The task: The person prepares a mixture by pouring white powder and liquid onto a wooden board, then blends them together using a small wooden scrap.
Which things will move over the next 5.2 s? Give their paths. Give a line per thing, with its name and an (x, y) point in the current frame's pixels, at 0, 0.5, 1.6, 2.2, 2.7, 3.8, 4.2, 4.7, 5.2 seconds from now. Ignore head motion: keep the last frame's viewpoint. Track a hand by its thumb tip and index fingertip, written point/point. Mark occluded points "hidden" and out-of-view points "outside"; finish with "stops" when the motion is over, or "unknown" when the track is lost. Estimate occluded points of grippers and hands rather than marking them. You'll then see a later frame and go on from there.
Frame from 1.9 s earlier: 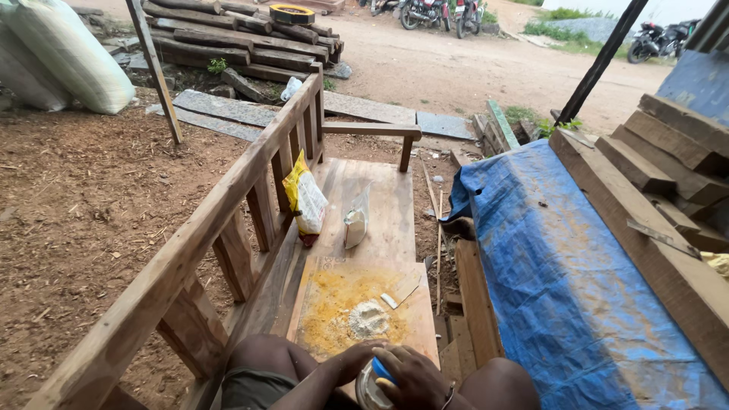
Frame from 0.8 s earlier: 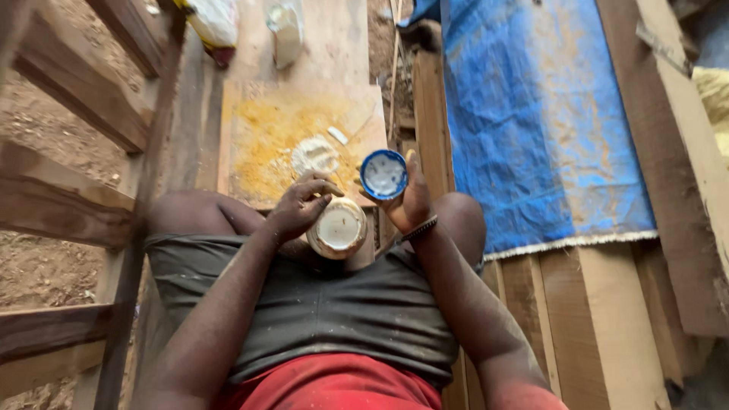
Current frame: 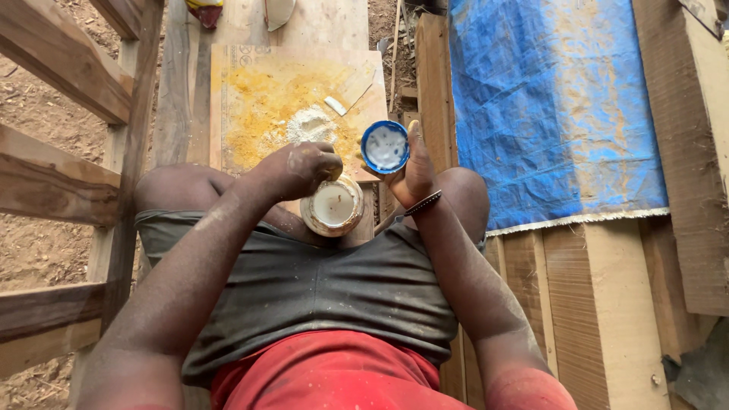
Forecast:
blue jar lid: (385, 147) (387, 149) (387, 145) (375, 144) (377, 144) (389, 148) (389, 148) (396, 145) (399, 133)
left hand: (327, 176)/(333, 175) (319, 178)/(322, 174) (315, 220)/(307, 213) (316, 224)/(308, 206) (325, 244)/(328, 234) (365, 232)/(361, 227) (361, 233)/(358, 226) (362, 260)/(361, 253) (344, 262)/(350, 256)
right hand: (419, 124)/(379, 127) (422, 125)/(381, 129) (422, 121)/(378, 126) (410, 121)/(367, 126) (413, 122)/(371, 126) (426, 125)/(383, 126) (429, 126)/(384, 127) (432, 123)/(387, 124) (439, 112)/(390, 114)

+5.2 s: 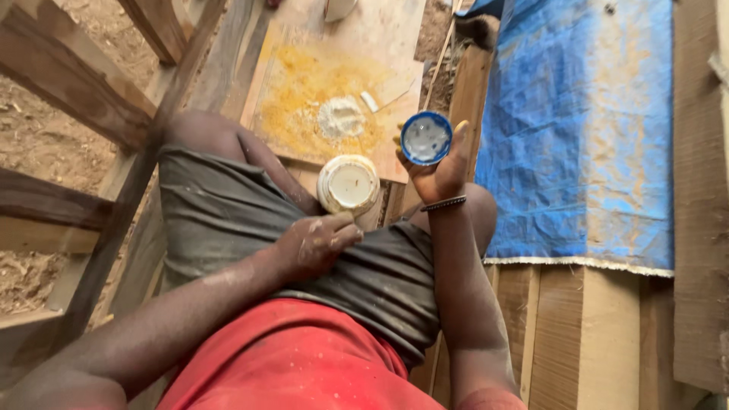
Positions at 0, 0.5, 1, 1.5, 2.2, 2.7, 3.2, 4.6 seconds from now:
white plastic glue jar: (347, 186) (342, 181) (344, 186) (321, 187) stops
blue jar lid: (426, 138) (429, 139) (432, 140) (442, 140) (523, 178) (519, 173) (484, 170) (342, 121)
left hand: (345, 246)/(353, 242) (359, 220)/(359, 217) (354, 228)/(359, 215) (379, 240)/(366, 223) (429, 181)/(436, 170) (424, 196)/(429, 186) (427, 206)/(418, 197) (336, 138)/(322, 68)
right hand: (469, 126)/(422, 119) (477, 127)/(426, 117) (482, 131)/(432, 118) (496, 135)/(445, 120) (581, 176)/(545, 144) (573, 162)/(536, 138) (532, 156)/(491, 137) (388, 106)/(360, 97)

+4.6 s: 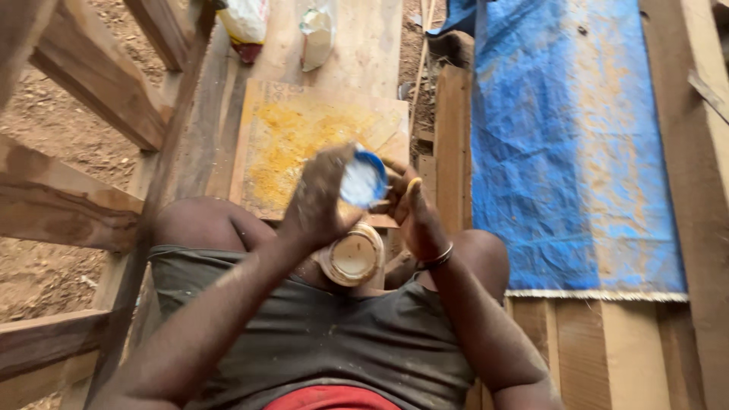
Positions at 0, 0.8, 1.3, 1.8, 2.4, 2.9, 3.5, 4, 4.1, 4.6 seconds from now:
white plastic glue jar: (352, 255) (352, 255) (352, 255) (352, 255) (352, 255) (352, 255) (327, 254) (290, 228) (287, 219) (276, 200)
blue jar lid: (361, 180) (225, 113) (245, 81) (261, 57) stops
yellow-stained plywood mixing board: (319, 148) (319, 148) (319, 148) (319, 148) (315, 154) (315, 161) (289, 173) (289, 173) (289, 173) (326, 155)
left hand: (363, 208)/(345, 148) (237, 130)/(200, 94) (259, 99)/(223, 57) (235, 112)/(203, 87) (241, 169)/(217, 150) (294, 202)/(278, 167) (298, 284)/(312, 242) (277, 217)/(325, 216) (272, 216)/(321, 213) (272, 185)/(313, 186)
right hand: (419, 177)/(383, 163) (379, 142)/(385, 133) (376, 148)/(382, 139) (391, 161)/(402, 159) (376, 202)/(402, 183) (370, 206)/(378, 176) (352, 284)/(324, 226) (313, 268)/(307, 185) (315, 257)/(307, 185) (381, 200)/(396, 189)

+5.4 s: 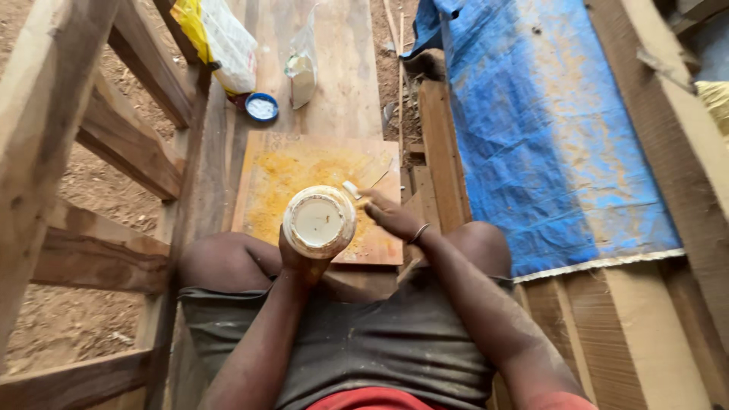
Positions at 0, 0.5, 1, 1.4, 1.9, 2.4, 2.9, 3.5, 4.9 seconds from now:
white plastic glue jar: (319, 222) (340, 237) (305, 151) (301, 153) (300, 154) (305, 152) (311, 156) stops
flat stained scraper blade: (368, 178) (368, 178) (368, 178) (356, 174) (365, 166) (355, 169) stops
left hand: (289, 204)/(329, 202) (297, 211)/(354, 212) (262, 134)/(306, 125) (263, 140)/(303, 134) (265, 140)/(292, 137) (271, 142)/(289, 139) (282, 143)/(282, 149) (284, 146)/(278, 156) (282, 146)/(291, 147)
right hand: (361, 205)/(355, 194) (348, 193)/(333, 193) (379, 173)/(372, 152) (371, 181)/(360, 163) (372, 180)/(377, 173) (361, 189)/(363, 175) stops

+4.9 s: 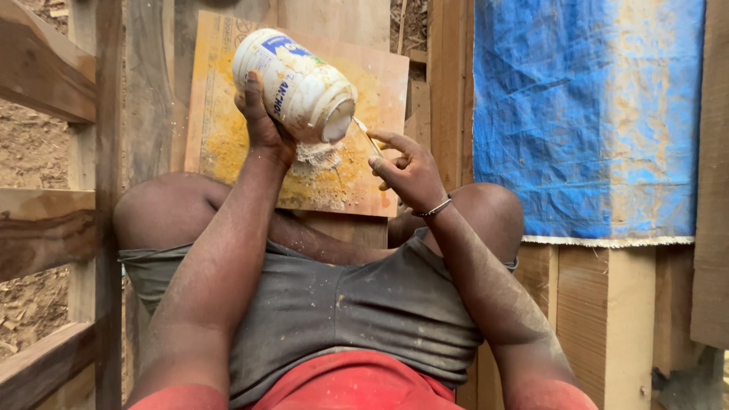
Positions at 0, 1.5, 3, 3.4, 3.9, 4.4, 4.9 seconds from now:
white plastic glue jar: (294, 85) (297, 90) (302, 87) (298, 90) (296, 91) (295, 89) (314, 92)
flat stained scraper blade: (369, 139) (369, 140) (369, 150) (365, 158) (362, 166) (368, 169) (369, 187)
left hand: (252, 76)/(265, 65) (256, 80)/(270, 71) (264, 80)/(285, 75) (257, 79)/(281, 70) (250, 79)/(286, 66) (243, 77)/(288, 61) (260, 69)/(320, 61)
right hand: (372, 160)/(369, 133) (368, 160)/(367, 134) (362, 169)/(363, 138) (358, 174)/(360, 145) (354, 179)/(357, 148) (364, 184)/(369, 161) (350, 166)/(373, 109)

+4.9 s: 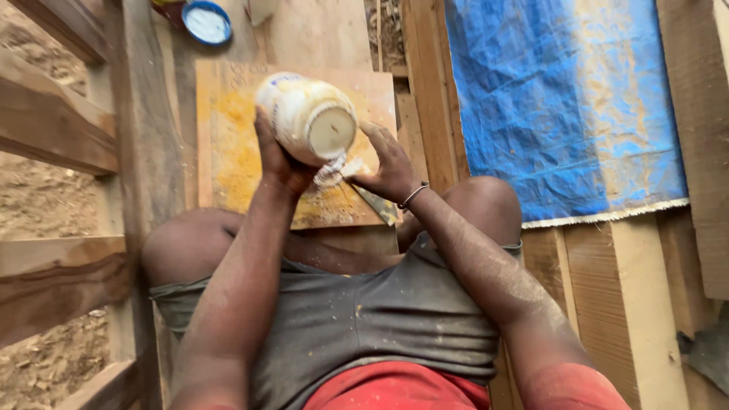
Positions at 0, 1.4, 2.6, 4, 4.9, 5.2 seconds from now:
white plastic glue jar: (305, 118) outside stops
blue jar lid: (206, 23) (206, 23) outside outside stops
left hand: (252, 105)/(304, 89) (242, 94)/(259, 103) (261, 103)/(265, 115) (312, 124)/(298, 91) (543, 165)/(501, 110) (563, 113)/(521, 85)
right hand: (346, 177)/(358, 123) (245, 38)/(265, 24) outside (343, 141)/(347, 114) (578, 146)/(510, 90) (605, 147)/(521, 89)

